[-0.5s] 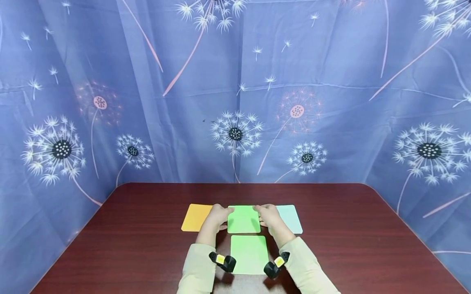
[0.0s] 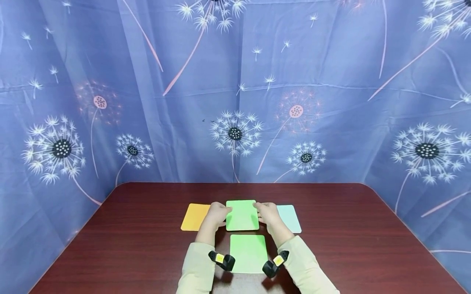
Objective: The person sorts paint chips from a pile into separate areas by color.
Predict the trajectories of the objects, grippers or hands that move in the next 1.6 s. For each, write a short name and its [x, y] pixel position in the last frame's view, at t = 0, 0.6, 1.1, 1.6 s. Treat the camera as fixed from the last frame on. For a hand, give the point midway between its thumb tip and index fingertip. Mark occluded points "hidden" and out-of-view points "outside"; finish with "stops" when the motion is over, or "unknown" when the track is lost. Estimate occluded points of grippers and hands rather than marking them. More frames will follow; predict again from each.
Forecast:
light green paint chip: [242, 216] [247, 212] [249, 228] [250, 244]
left hand: [232, 211] [236, 208] [237, 223] [237, 236]
right hand: [259, 204] [266, 202] [267, 217] [266, 233]

